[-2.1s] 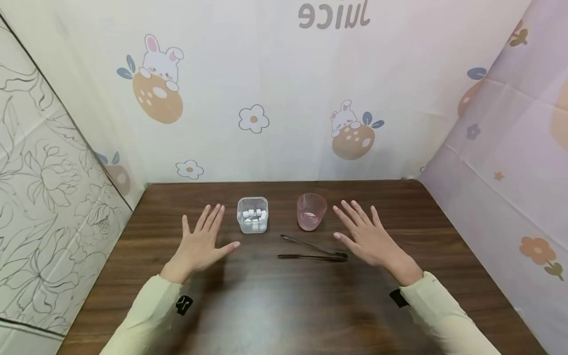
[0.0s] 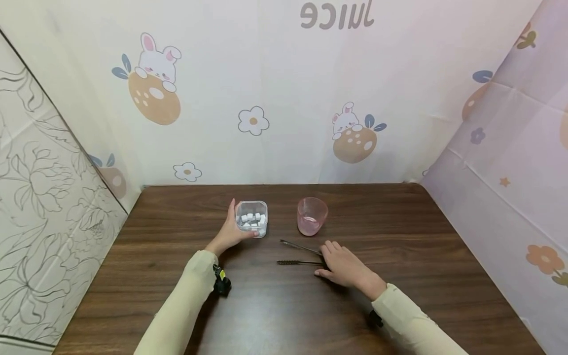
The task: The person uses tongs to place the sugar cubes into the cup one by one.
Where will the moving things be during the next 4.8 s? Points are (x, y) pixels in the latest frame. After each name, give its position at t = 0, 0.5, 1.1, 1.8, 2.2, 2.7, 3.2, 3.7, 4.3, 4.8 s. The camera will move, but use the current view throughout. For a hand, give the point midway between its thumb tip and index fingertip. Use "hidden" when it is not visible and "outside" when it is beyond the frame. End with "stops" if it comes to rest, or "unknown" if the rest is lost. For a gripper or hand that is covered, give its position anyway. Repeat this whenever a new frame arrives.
dark metal tongs: (312, 256) (312, 257) (312, 247) (297, 224) (285, 216) (272, 214) (266, 215) (262, 214) (260, 213) (258, 215)
right hand: (327, 264) (331, 264) (334, 256) (323, 231) (305, 220) (291, 218) (286, 219) (283, 217) (280, 216) (278, 215)

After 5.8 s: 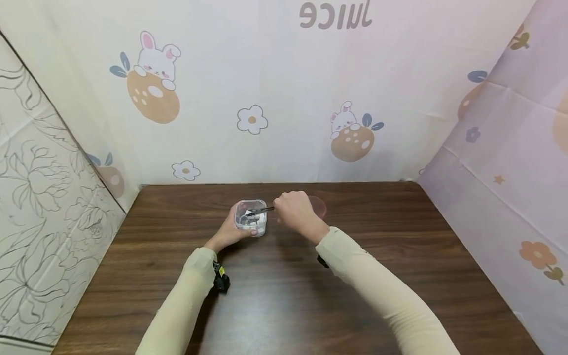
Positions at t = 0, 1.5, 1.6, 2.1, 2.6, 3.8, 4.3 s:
dark metal tongs: (268, 209) (320, 195) (325, 195) (335, 201) (331, 208) (321, 211) (325, 205)
white sugar cube: (248, 212) (293, 194) (297, 194) (309, 200) (307, 209) (307, 223) (307, 223)
right hand: (290, 216) (343, 199) (347, 199) (355, 205) (352, 213) (339, 214) (346, 207)

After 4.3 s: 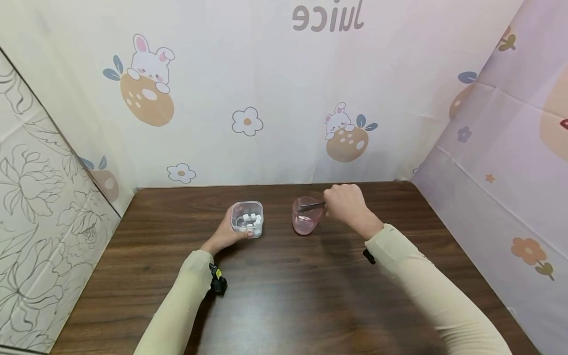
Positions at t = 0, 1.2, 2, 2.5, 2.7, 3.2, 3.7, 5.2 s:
dark metal tongs: (320, 205) (292, 201) (266, 213) (259, 218) (256, 218) (249, 216) (252, 216) (271, 204)
right hand: (341, 207) (316, 204) (287, 214) (277, 207) (273, 206) (268, 207) (270, 207) (294, 210)

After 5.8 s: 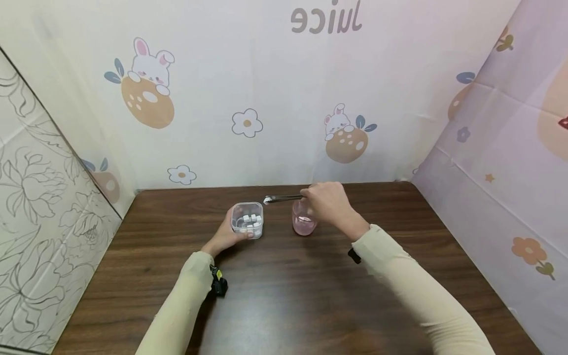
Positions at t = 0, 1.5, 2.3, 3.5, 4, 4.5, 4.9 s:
dark metal tongs: (294, 197) (329, 210) (320, 212) (305, 196) (280, 203) (266, 214) (263, 218)
white sugar cube: (267, 199) (304, 211) (299, 215) stops
right hand: (317, 200) (348, 213) (342, 214) (327, 200) (297, 206) (287, 220) (282, 220)

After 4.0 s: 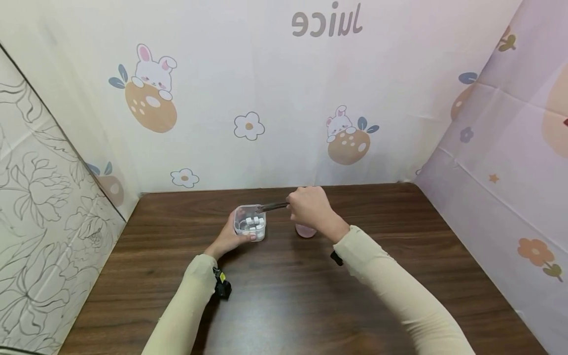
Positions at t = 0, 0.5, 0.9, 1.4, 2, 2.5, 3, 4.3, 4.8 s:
dark metal tongs: (282, 205) (268, 216) (265, 220) (262, 222) (259, 222) (260, 221) (262, 220) (292, 204) (316, 202)
white sugar cube: hidden hidden hidden hidden hidden hidden hidden (268, 206) (291, 202)
right hand: (299, 208) (289, 222) (284, 222) (279, 219) (275, 220) (277, 216) (279, 218) (309, 206) (337, 206)

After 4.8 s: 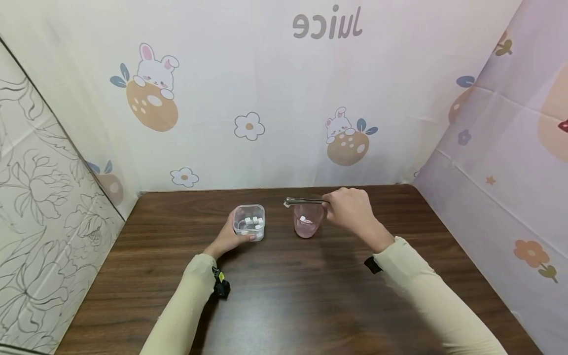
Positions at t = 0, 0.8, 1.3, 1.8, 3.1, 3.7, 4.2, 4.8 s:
dark metal tongs: (315, 202) (333, 212) (326, 216) (323, 216) (300, 202) (269, 214) (262, 221) (257, 223)
white sugar cube: (290, 201) (309, 213) (303, 218) (304, 228) (304, 228) hidden hidden hidden
right hand: (336, 206) (354, 218) (347, 220) (345, 219) (320, 204) (290, 220) (280, 224) (275, 225)

